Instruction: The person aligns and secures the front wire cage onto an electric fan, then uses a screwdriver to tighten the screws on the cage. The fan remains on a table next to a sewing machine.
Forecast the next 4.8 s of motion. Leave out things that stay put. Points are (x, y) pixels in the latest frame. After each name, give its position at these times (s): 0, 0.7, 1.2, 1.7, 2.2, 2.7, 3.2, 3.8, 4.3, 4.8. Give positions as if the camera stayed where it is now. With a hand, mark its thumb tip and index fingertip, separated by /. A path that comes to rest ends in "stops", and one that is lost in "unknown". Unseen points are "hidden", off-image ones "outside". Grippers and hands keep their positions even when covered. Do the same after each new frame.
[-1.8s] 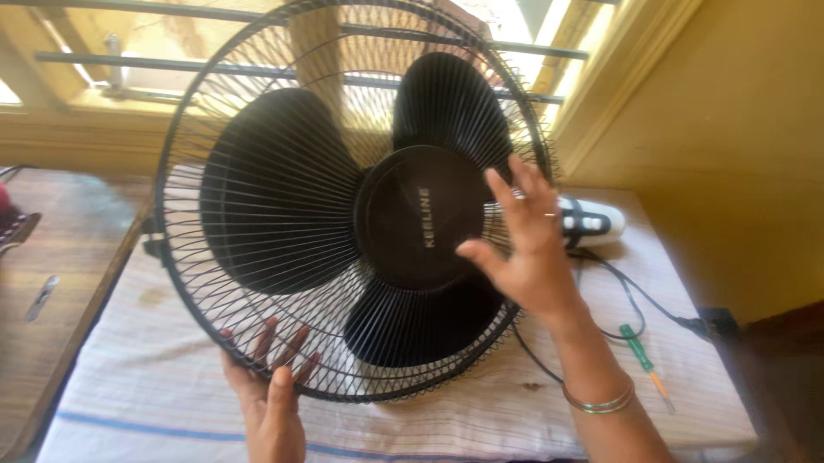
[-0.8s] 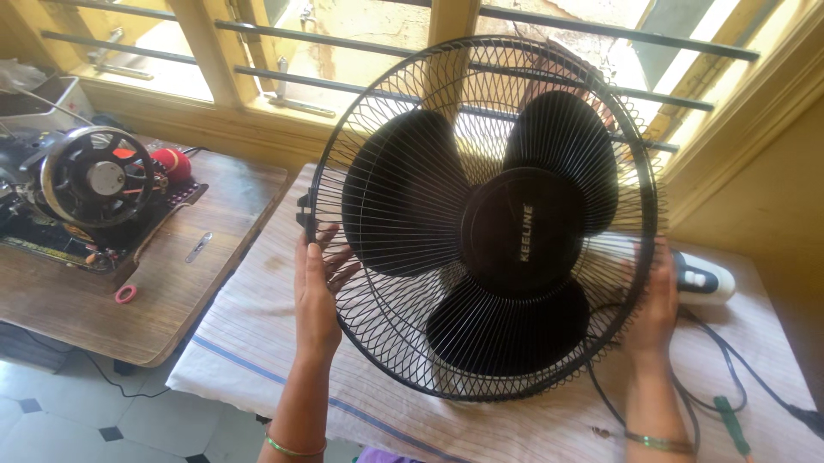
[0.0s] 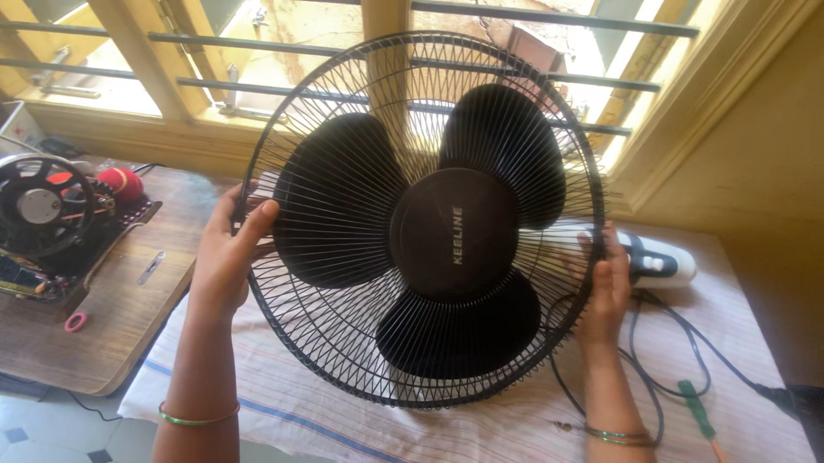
black electric fan with wire cage: (455, 234) (452, 228) (455, 231) (454, 233) (451, 234) (441, 232) (435, 230) (439, 233) stops
left hand: (267, 207)/(257, 187) (266, 204)/(248, 172) (300, 85)/(297, 105) (377, 40)/(377, 63) (371, 38)/(376, 44) (418, 17)/(411, 14) (401, 20)/(399, 21) (440, 21)/(425, 34) (441, 26)/(425, 35) (431, 26)/(399, 47)
right hand: (606, 264)/(606, 227) (613, 261)/(621, 235) (618, 255)/(602, 232) (622, 258)/(608, 225) (609, 256)/(607, 228) (601, 255)/(601, 228) (598, 257)/(599, 228) (597, 259)/(602, 231) (594, 258)/(601, 231) (591, 265)/(604, 237)

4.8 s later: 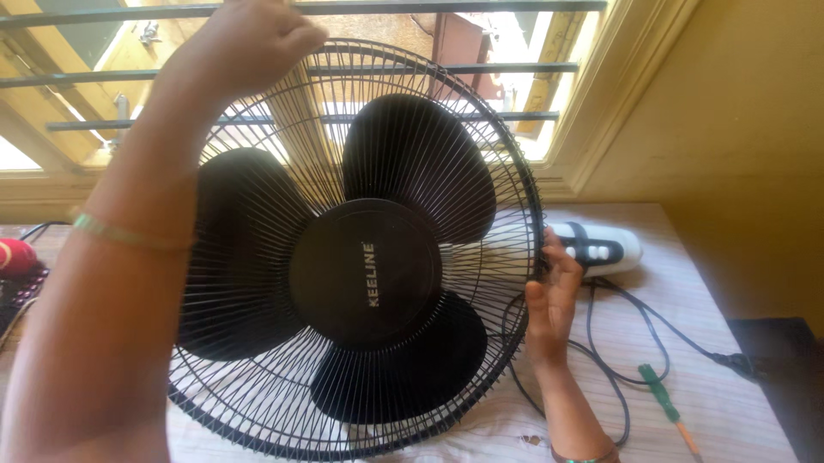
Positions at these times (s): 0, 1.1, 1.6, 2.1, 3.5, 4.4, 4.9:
black electric fan with wire cage: (366, 273) (378, 276) (378, 273) (380, 266) (371, 256) (381, 254) (378, 256)
left hand: (309, 37)/(282, 65) (113, 367)/(111, 317) (125, 373)/(147, 324) (157, 366)/(83, 340) (158, 362)/(149, 313) (203, 386)/(175, 349) (162, 366)/(145, 326)
right hand: (531, 285)/(544, 247) (561, 287)/(557, 295) (562, 280)/(553, 292) (556, 268)/(550, 276) (550, 261)/(548, 234) (544, 262)/(529, 230) (538, 266)/(523, 236)

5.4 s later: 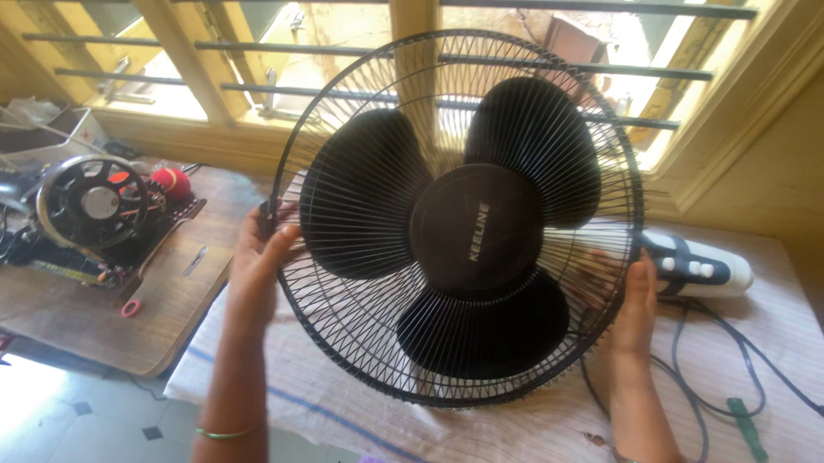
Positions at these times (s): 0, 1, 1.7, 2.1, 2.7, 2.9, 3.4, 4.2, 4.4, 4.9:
green-handled screwdriver: (749, 433) (749, 433) (749, 433) (749, 433) (749, 433) (749, 433) (749, 433) (761, 425) (785, 440) (459, 263)
left hand: (289, 228)/(284, 201) (456, 30)/(406, 45) (653, 133)/(588, 126) (657, 137)/(593, 130) (668, 139)/(645, 110) (661, 168)/(659, 116) (572, 340)/(590, 272) (423, 375)/(424, 354) (347, 347)/(311, 317) (283, 251)/(301, 217)
right hand: (643, 265)/(630, 240) (652, 260)/(637, 237) (645, 252)/(635, 230) (665, 252)/(647, 230) (662, 262)/(683, 234) (659, 261)/(697, 231) (736, 273)/(805, 258) (763, 428)/(787, 406) (767, 438)/(821, 412) (450, 257)/(454, 210)

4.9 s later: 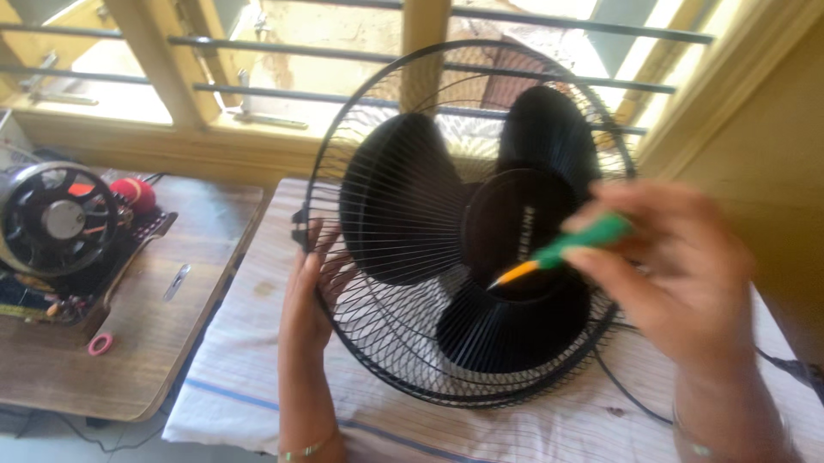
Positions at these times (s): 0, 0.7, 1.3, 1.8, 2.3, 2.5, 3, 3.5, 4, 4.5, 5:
black electric fan with wire cage: (509, 234) (478, 217) stops
green-handled screwdriver: (556, 253) (272, 124) (272, 135) (277, 137) stops
left hand: (313, 253)/(317, 216) (297, 235)/(299, 200) stops
right hand: (580, 246)/(599, 199) (266, 97)/(251, 65) (264, 105)/(250, 76) (265, 90)/(255, 79) (266, 93)/(263, 81) (261, 96)/(252, 80) (266, 98)/(270, 95) (268, 97)/(250, 84) (267, 97)/(244, 86) (261, 100)/(268, 105) (261, 99)/(257, 92)

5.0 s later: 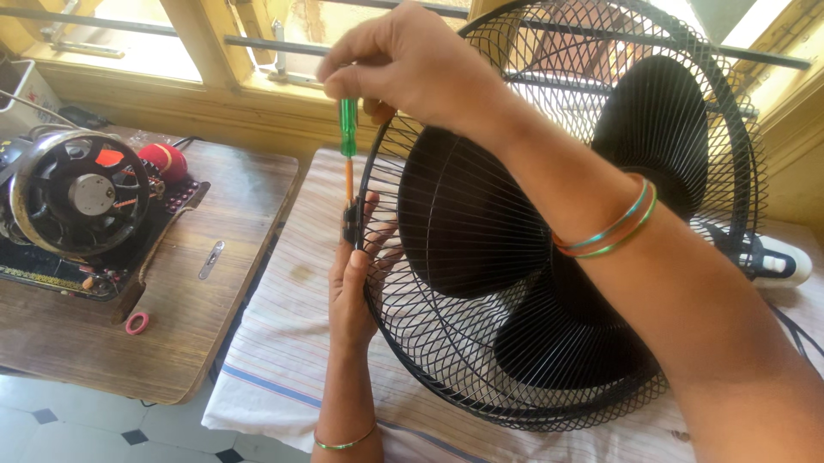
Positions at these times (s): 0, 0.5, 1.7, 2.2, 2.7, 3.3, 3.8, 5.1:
green-handled screwdriver: (349, 139) (353, 139) (353, 145) (347, 147) (358, 145) (361, 145) (352, 136) (365, 131)
left hand: (357, 248)/(360, 203) (356, 252)/(360, 205) (351, 242)/(361, 200) (346, 243)/(350, 208) (347, 239)/(350, 209) stops
right hand: (329, 86)/(322, 75) (334, 89)/(319, 51) (338, 96)/(330, 86) (336, 98)/(328, 87) (325, 90)/(358, 96) (347, 95)/(363, 102) (352, 74)/(326, 78) (362, 68)/(338, 59)

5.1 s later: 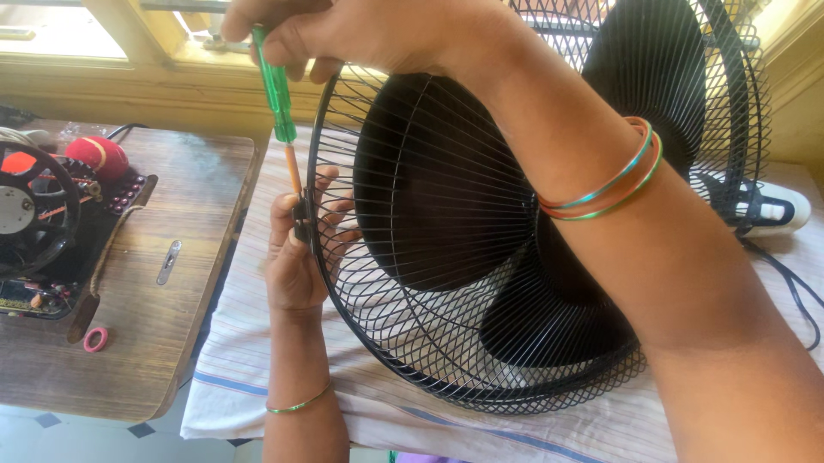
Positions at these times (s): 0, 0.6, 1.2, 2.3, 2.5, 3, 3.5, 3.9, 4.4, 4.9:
black electric fan with wire cage: (551, 208) (544, 205) (535, 203) (531, 204) stops
green-handled screwdriver: (281, 116) (280, 115) (269, 123) (264, 122) (257, 124) (263, 124) (248, 125) (250, 122) (252, 125) (265, 126)
right hand: (258, 37)/(228, 27) (252, 42)/(245, 41) (242, 50)/(236, 45) (203, 45)/(227, 51) (212, 46)/(204, 42) (216, 42)/(238, 49) (235, 55)/(217, 40) (220, 37)/(213, 29) (215, 35)/(212, 33) (222, 37)/(240, 36)

